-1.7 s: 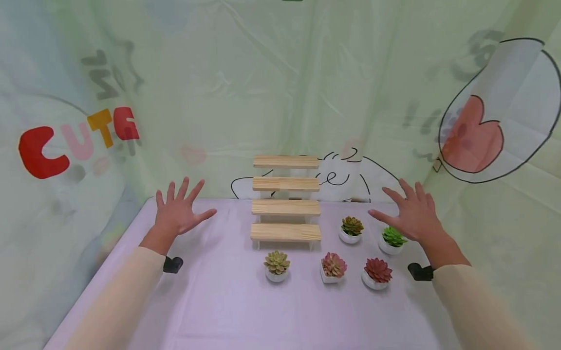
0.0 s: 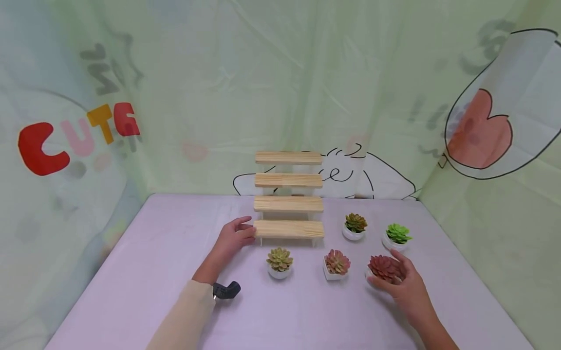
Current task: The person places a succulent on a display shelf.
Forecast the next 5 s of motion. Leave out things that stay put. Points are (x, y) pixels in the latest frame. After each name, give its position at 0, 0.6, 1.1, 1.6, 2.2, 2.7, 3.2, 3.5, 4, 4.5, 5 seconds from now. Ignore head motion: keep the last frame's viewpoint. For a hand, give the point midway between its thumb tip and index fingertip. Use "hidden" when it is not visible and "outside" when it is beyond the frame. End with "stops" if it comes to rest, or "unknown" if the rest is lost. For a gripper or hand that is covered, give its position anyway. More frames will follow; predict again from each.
dark red succulent in round white pot: (381, 270) (382, 270) (381, 269) (380, 269) (377, 259) (370, 247) (357, 232) (347, 225) (330, 213) (312, 195) (293, 180)
right hand: (393, 260) (391, 267) (390, 268) (389, 268) (386, 257) (378, 245) (369, 232) (360, 225) (343, 212) (325, 196) (306, 182)

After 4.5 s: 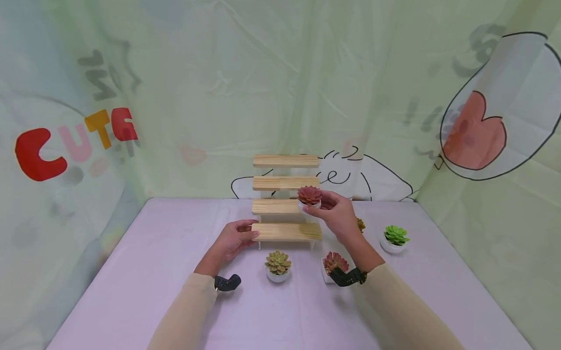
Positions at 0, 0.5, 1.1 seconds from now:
dark red succulent in round white pot: (309, 197) (291, 183) (275, 162)
right hand: (322, 199) (303, 185) (288, 164)

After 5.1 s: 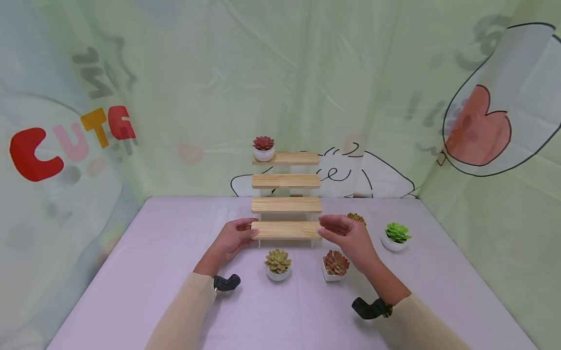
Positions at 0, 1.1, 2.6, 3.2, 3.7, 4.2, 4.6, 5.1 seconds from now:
pink succulent in square white pot: (335, 265) (335, 265) (334, 266) (329, 262) (325, 251) (319, 238) (320, 222) (317, 198)
right hand: (333, 224) (347, 261) (348, 266) (341, 261) (337, 252) (332, 239) (333, 223) (331, 200)

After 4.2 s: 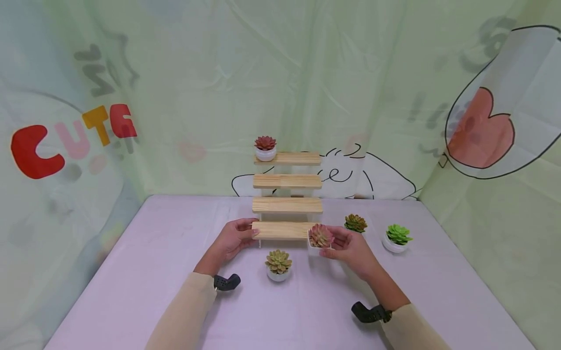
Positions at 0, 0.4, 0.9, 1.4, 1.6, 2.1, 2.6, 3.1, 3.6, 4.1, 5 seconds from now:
pink succulent in square white pot: (320, 239) (321, 223) (319, 199) (315, 179) (314, 170) (314, 154) (311, 147) stops
right hand: (333, 240) (334, 224) (332, 200) (328, 181) (328, 173) (328, 156) (327, 148) (325, 146) (324, 146) (327, 147) (334, 168)

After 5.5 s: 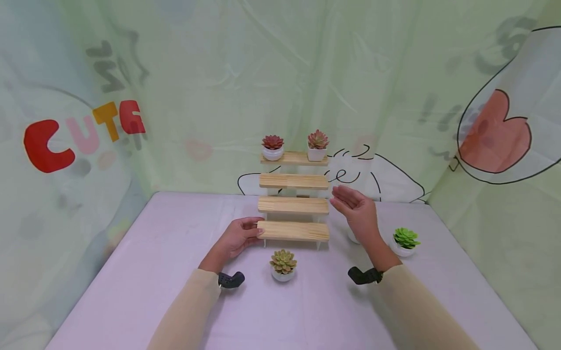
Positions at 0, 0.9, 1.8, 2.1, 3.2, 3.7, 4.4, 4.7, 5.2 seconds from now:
right hand: (347, 193) (365, 233) (417, 238) (423, 233) (418, 241) (418, 242) (417, 241) (416, 241) (406, 232)

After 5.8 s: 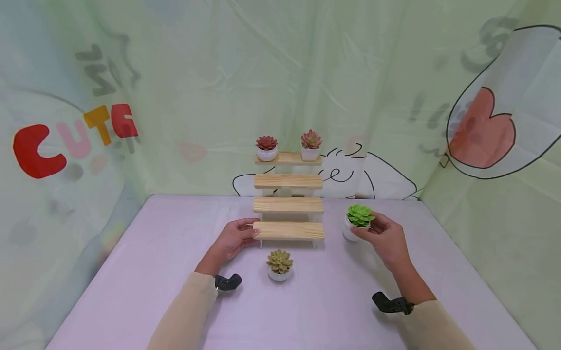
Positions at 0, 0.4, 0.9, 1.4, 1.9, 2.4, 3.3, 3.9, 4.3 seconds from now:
bright green succulent in round white pot: (359, 219) (335, 211) (312, 201) (294, 187) (282, 174) (273, 171) stops
right hand: (369, 219) (347, 212) (325, 202) (307, 190) (295, 176) (286, 174) (283, 174) (290, 174) (306, 182)

